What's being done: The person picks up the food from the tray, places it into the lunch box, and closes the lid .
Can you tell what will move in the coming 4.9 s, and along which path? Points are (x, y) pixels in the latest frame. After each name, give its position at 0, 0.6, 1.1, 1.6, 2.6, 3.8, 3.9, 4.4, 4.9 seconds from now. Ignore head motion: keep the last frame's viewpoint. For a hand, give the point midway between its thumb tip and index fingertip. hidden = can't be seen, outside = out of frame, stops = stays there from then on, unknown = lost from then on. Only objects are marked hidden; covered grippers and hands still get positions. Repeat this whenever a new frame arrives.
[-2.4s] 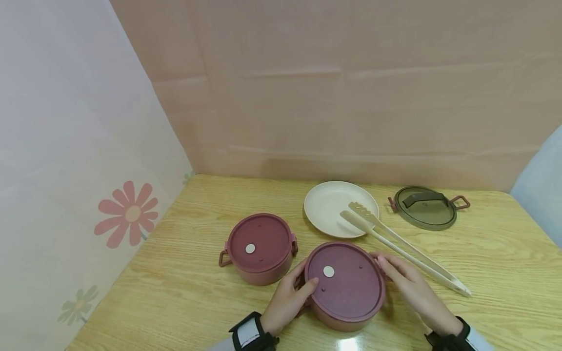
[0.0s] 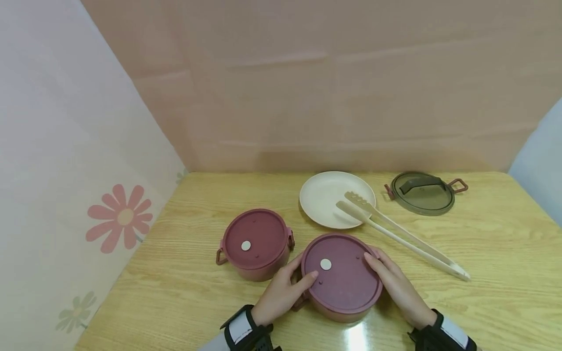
round maroon lidded lunch box (wider): (342, 276) (341, 277) (341, 277) (340, 276) (339, 277) (324, 286) stops
left hand: (318, 261) (318, 260) (318, 261) (311, 257) (312, 252) (249, 222) (235, 219) (226, 234) (230, 240)
right hand: (370, 250) (371, 249) (371, 249) (371, 249) (371, 252) (350, 208) (333, 211) (297, 234) (291, 235)

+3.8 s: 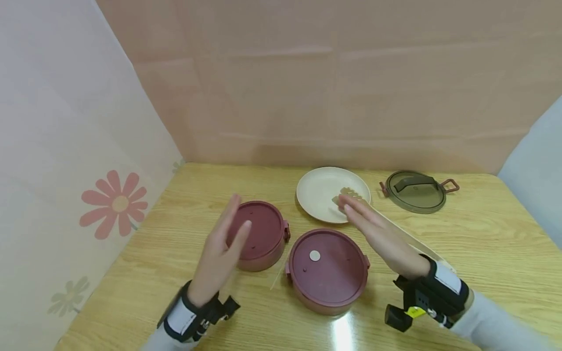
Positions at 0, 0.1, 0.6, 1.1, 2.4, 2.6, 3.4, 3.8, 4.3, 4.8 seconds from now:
round maroon lidded lunch box: (257, 234) (257, 234) (257, 234) (254, 235) (253, 234) (253, 234) (253, 226) (260, 219) (293, 217) (324, 234)
left hand: (248, 214) (234, 210) (223, 226) (226, 231) (224, 230) (226, 229) (224, 219) (231, 212) (256, 210) (279, 222)
right hand: (347, 204) (330, 206) (294, 228) (287, 229) (287, 233) (287, 232) (287, 224) (297, 217) (327, 216) (358, 233)

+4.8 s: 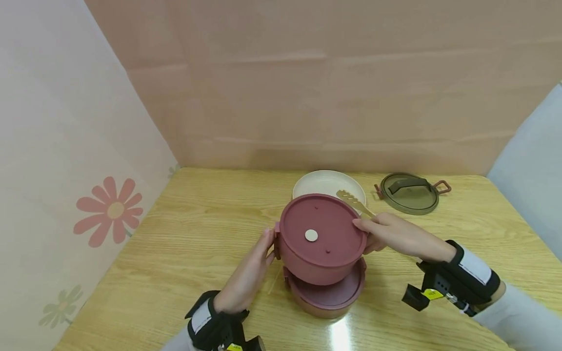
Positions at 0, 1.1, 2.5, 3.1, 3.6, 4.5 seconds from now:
round maroon lidded lunch box (wider): (327, 295) (327, 295) (327, 295) (327, 295) (327, 295) (334, 312)
round maroon lidded lunch box: (322, 237) (330, 254) (325, 261) stops
left hand: (278, 226) (291, 245) (269, 249) (270, 246) (275, 232) (295, 235)
right hand: (356, 235) (369, 254) (365, 258) (366, 256) (369, 240) (364, 231)

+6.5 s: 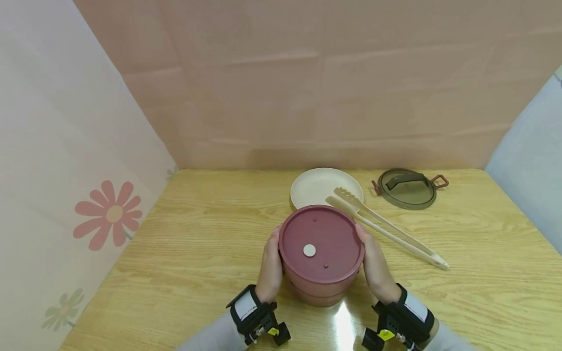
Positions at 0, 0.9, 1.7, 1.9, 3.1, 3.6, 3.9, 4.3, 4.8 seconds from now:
right hand: (356, 224) (355, 223) (354, 220) (353, 221) (353, 221) (355, 210) (363, 203) (360, 205) (357, 207)

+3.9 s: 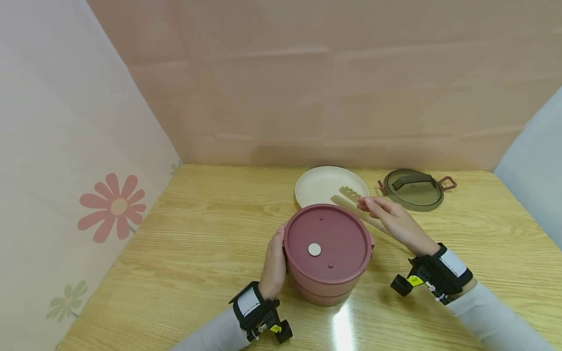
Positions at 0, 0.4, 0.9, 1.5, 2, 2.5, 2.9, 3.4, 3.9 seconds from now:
cream plastic tongs: (350, 197) (350, 197) (350, 197) (350, 197) (356, 185) (355, 183) (355, 183) (348, 176) hidden
right hand: (369, 203) (366, 205) (364, 206) (361, 209) (359, 211) (358, 211) (352, 216) (347, 219) unknown

